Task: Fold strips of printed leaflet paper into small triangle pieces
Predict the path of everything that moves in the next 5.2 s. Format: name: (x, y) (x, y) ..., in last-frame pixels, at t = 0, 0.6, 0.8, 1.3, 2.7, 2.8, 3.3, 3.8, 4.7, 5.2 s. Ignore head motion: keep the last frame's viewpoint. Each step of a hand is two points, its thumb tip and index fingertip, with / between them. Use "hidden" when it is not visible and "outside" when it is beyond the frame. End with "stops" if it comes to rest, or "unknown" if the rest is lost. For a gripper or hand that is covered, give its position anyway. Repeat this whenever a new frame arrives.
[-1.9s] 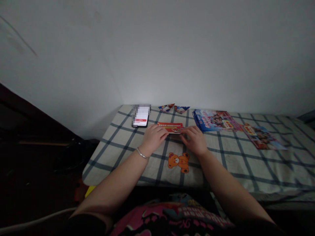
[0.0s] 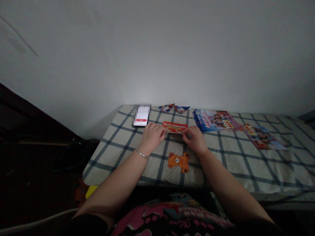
red and white printed leaflet paper: (175, 128) (177, 128) (176, 128) (174, 129) (175, 130) (176, 130) (177, 132) (176, 133) (175, 138) (173, 135)
left hand: (162, 132)/(164, 133) (158, 130)/(160, 131) (162, 131)/(163, 128) (168, 136)/(168, 137) (167, 135)/(170, 131) (168, 136)/(171, 134) (169, 135)/(171, 130) (168, 136)/(173, 126) (173, 137)/(174, 133) (166, 129)/(166, 129)
right hand: (185, 135)/(183, 136) (188, 134)/(187, 135) (185, 135)/(185, 136) (179, 139)/(177, 139) (179, 140)/(178, 141) (179, 140)/(178, 141) (177, 141)/(177, 142) (178, 138)/(178, 138) (177, 135)/(178, 136) (180, 133)/(179, 131)

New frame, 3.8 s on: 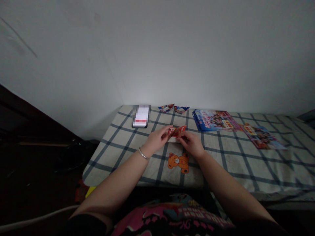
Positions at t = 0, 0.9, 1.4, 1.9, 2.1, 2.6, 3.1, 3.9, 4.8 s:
left hand: (168, 136)/(172, 127) (173, 137)/(174, 134) (166, 130)/(166, 129) (167, 130)/(170, 128) (167, 131)/(169, 129) (166, 130)/(169, 129) (164, 129)/(168, 129) (167, 132)/(166, 128) (168, 133)/(167, 133)
right hand: (178, 138)/(178, 139) (177, 136)/(178, 136) (179, 134)/(179, 131) (182, 132)/(179, 132) (181, 132)/(179, 132) (180, 132)/(179, 132) (181, 132)/(181, 132) (174, 130)/(173, 132) (181, 127)/(180, 129)

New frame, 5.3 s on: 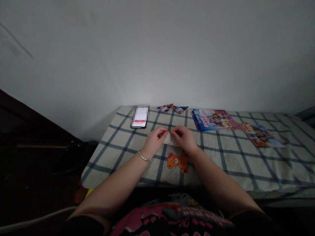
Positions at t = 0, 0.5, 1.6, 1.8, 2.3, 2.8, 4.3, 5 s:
left hand: (167, 133)/(168, 132) (166, 133)/(168, 132) (162, 129)/(163, 129) (162, 130)/(162, 130) (163, 131)/(163, 132) (163, 132)/(163, 131) (167, 137)/(166, 137) (165, 140)/(166, 134)
right hand: (173, 133)/(172, 134) (172, 133)/(171, 133) (179, 130)/(177, 129) (179, 130)/(177, 130) (178, 131)/(176, 131) (178, 131)/(177, 130) (172, 138)/(175, 136) (178, 140)/(175, 133)

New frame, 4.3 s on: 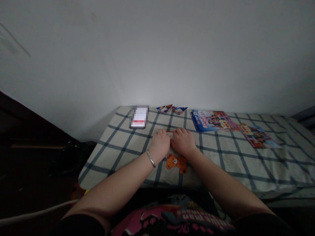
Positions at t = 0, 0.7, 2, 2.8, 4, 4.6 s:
left hand: (166, 138)/(165, 138) (164, 141)/(165, 135) (168, 145)/(164, 135) (170, 140)/(169, 141) (167, 135)/(167, 137) (168, 135)/(167, 136)
right hand: (171, 139)/(174, 137) (177, 140)/(174, 134) (174, 144)/(173, 133) (175, 140)/(174, 141) (179, 137)/(177, 138) (178, 135)/(176, 134)

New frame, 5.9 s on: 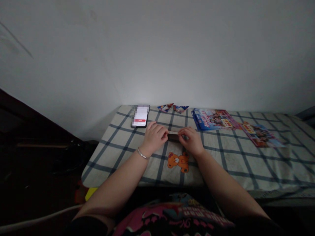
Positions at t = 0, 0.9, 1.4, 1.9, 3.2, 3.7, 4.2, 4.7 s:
red and white printed leaflet paper: (173, 134) (174, 130) (173, 131) (171, 132) (179, 126) (176, 125) (172, 124) (172, 125)
left hand: (165, 133)/(167, 134) (159, 131)/(161, 131) (163, 131)/(166, 130) (160, 130)/(163, 129) (170, 134)/(176, 129) (170, 136)/(175, 126) (167, 131)/(168, 115) (165, 129)/(168, 119)
right hand: (180, 136)/(179, 137) (187, 131)/(185, 132) (182, 133)/(180, 133) (180, 136)/(177, 136) (173, 135)/(176, 121) (174, 136)/(181, 117) (177, 134)/(176, 120) (180, 138)/(173, 137)

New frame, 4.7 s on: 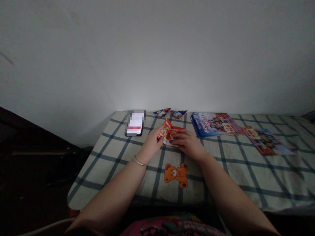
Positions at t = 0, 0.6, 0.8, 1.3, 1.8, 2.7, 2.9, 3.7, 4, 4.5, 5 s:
left hand: (161, 137)/(165, 126) (161, 136)/(164, 127) (162, 137)/(165, 128) (162, 137)/(166, 128) (163, 140)/(165, 131) (167, 144)/(170, 143) (170, 148)/(172, 147) (171, 145)/(177, 141) (171, 147)/(178, 143) (171, 147)/(176, 146) (171, 147)/(176, 143)
right hand: (178, 146)/(171, 145) (176, 146)/(170, 145) (176, 146)/(170, 145) (176, 147)/(173, 148) (178, 142)/(174, 143) (178, 137)/(175, 137) (178, 137)/(175, 137) (183, 136)/(182, 130) (181, 134)/(180, 130) (178, 135)/(176, 135) (178, 134)/(175, 134)

